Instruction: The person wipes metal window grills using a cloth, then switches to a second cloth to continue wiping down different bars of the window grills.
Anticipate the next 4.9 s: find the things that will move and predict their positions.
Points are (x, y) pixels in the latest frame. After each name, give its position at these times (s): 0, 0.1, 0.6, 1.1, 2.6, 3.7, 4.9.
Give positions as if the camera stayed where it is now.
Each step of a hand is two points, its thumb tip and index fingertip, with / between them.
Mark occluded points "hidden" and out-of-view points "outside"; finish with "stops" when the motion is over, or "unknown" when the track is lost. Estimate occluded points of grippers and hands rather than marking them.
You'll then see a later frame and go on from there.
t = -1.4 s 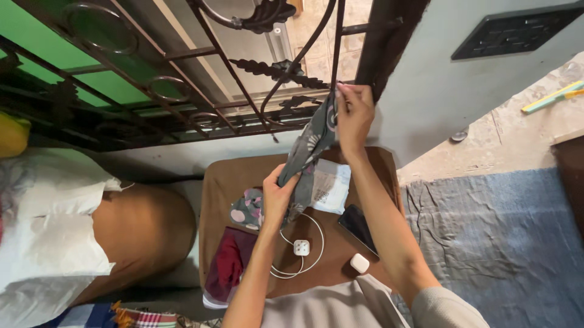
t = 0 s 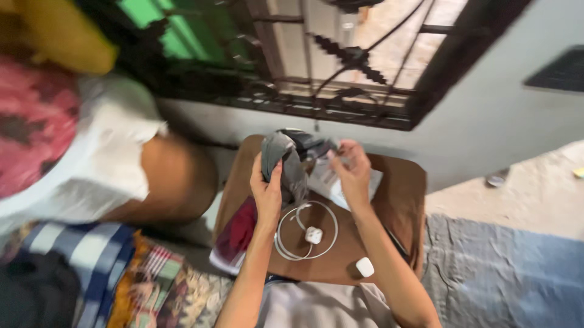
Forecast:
grey floral patterned cloth: (290, 159) (271, 176) (199, 324) outside outside (293, 262) (294, 187)
left hand: (279, 163)/(273, 149) (260, 174)/(248, 158) outside/(168, 317) outside outside (256, 273)/(247, 270) (323, 176)/(328, 166)
right hand: (329, 154)/(335, 144) (298, 180)/(304, 168) outside/(226, 314) outside outside (400, 177)/(417, 179) (384, 100)/(391, 101)

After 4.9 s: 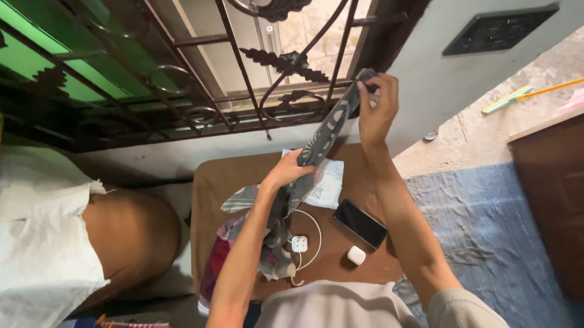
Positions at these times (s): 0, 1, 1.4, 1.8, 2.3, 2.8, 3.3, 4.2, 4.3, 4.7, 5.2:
grey floral patterned cloth: (294, 190) (298, 156) (297, 157) (306, 154) (311, 150) (321, 141) (330, 138) (324, 123) (325, 128) (335, 143) (341, 143)
left hand: (315, 169)/(316, 159) (309, 133)/(304, 127) (307, 132)/(302, 124) (315, 122)/(312, 115) (318, 115)/(317, 103) (333, 108)/(329, 99) (339, 100)/(336, 89) (324, 89)/(318, 78) (320, 94)/(317, 80) (339, 109)/(336, 99) (345, 113)/(342, 102)
right hand: (360, 83)/(367, 82) (346, 79)/(358, 71) (336, 88)/(348, 73) (341, 80)/(349, 65) (346, 70)/(355, 62) (384, 42)/(393, 9) (386, 31)/(388, 10) (371, 6)/outside (372, 24)/outside (404, 54)/(414, 24) (405, 54)/(412, 25)

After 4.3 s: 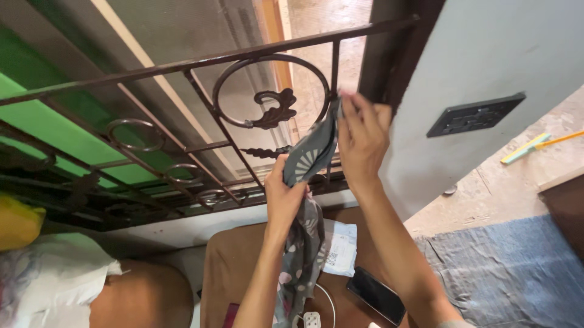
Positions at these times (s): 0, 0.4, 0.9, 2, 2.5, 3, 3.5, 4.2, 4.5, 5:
grey floral patterned cloth: (308, 211) (322, 222) (326, 224) (321, 223) (298, 207) (296, 198) (287, 202) (286, 201) (267, 198) (263, 199)
left hand: (305, 176)/(302, 164) (326, 187)/(323, 178) (332, 190)/(329, 179) (324, 189)/(322, 176) (295, 166)/(289, 161) (298, 167)/(287, 157) (283, 172)/(276, 162) (284, 172)/(278, 162) (262, 169)/(254, 160) (257, 176)/(250, 170)
right hand: (343, 120)/(343, 94) (379, 139)/(382, 118) (376, 144)/(377, 121) (346, 133)/(345, 111) (318, 90)/(330, 63) (307, 76)/(315, 60) (287, 82)/(290, 64) (299, 90)/(305, 80) (247, 83)/(239, 66) (237, 98)/(231, 83)

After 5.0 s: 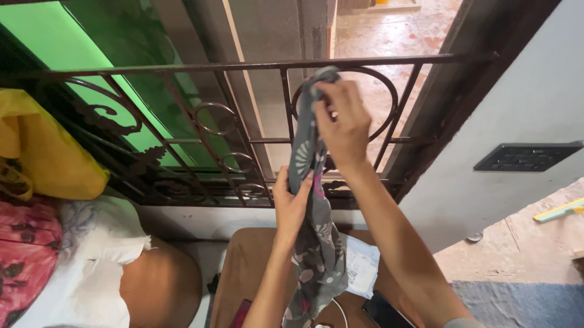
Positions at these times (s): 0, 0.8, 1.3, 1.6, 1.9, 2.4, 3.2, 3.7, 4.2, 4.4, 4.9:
grey floral patterned cloth: (317, 196) (316, 217) (317, 214) (320, 216) (326, 215) (319, 217) (333, 207) (333, 207) (335, 211) (333, 209) (328, 211)
left hand: (310, 174)/(304, 168) (310, 194)/(305, 189) (310, 193)/(306, 187) (314, 194)/(309, 188) (326, 192)/(322, 184) (314, 195)/(310, 188) (327, 182)/(323, 173) (325, 183)/(321, 174) (324, 184)/(319, 168) (323, 183)/(320, 175) (319, 184)/(314, 175)
right hand: (319, 98)/(321, 84) (335, 144)/(334, 134) (325, 137)/(321, 125) (352, 143)/(359, 134) (348, 124)/(350, 113) (331, 144)/(330, 131) (356, 117)/(357, 100) (349, 125)/(350, 109) (338, 119)/(343, 105) (347, 126)/(352, 110) (332, 134)/(332, 118)

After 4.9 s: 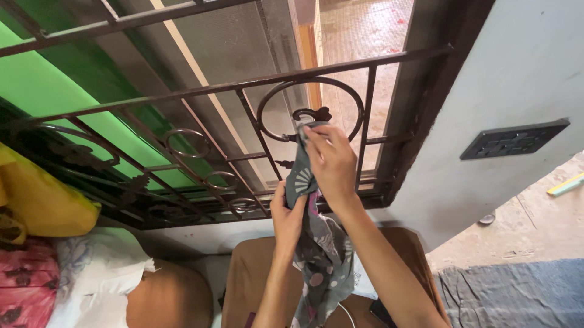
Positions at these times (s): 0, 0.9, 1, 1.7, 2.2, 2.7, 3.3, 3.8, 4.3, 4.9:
grey floral patterned cloth: (315, 219) (307, 225) (304, 222) (279, 217) (267, 198) (254, 208) (255, 215) (264, 234) (268, 234) (271, 236)
left hand: (306, 192)/(300, 183) (297, 197)/(292, 191) (294, 197)/(289, 189) (271, 184)/(264, 178) (259, 163)/(251, 159) (239, 178)/(229, 170) (243, 183)/(233, 173) (253, 212)/(246, 209) (260, 222)/(256, 221) (263, 222)/(256, 215)
right hand: (309, 142)/(306, 127) (302, 150)/(296, 138) (295, 147)/(289, 135) (262, 127)/(254, 116) (244, 90)/(231, 76) (213, 127)/(205, 118) (204, 111)/(205, 97) (240, 177)/(234, 172) (253, 168)/(246, 153) (271, 172)/(281, 164)

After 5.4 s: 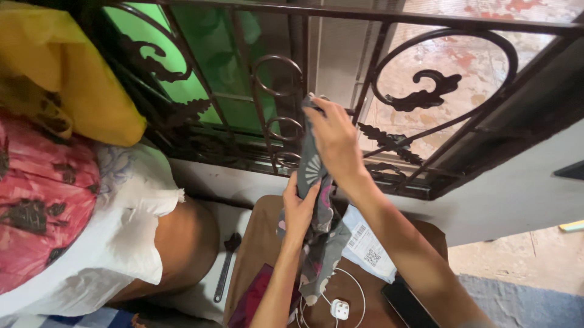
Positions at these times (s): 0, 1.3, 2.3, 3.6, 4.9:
grey floral patterned cloth: (322, 202) (309, 215) (301, 204) (295, 208) (316, 222)
left hand: (319, 181)/(314, 174) (299, 199)/(296, 192) (288, 190)/(285, 188) (279, 190)/(275, 185) (304, 210)/(300, 204)
right hand: (316, 128)/(309, 109) (305, 152)/(309, 145) (292, 136)/(286, 122) (275, 146)/(270, 136) (337, 183)/(336, 174)

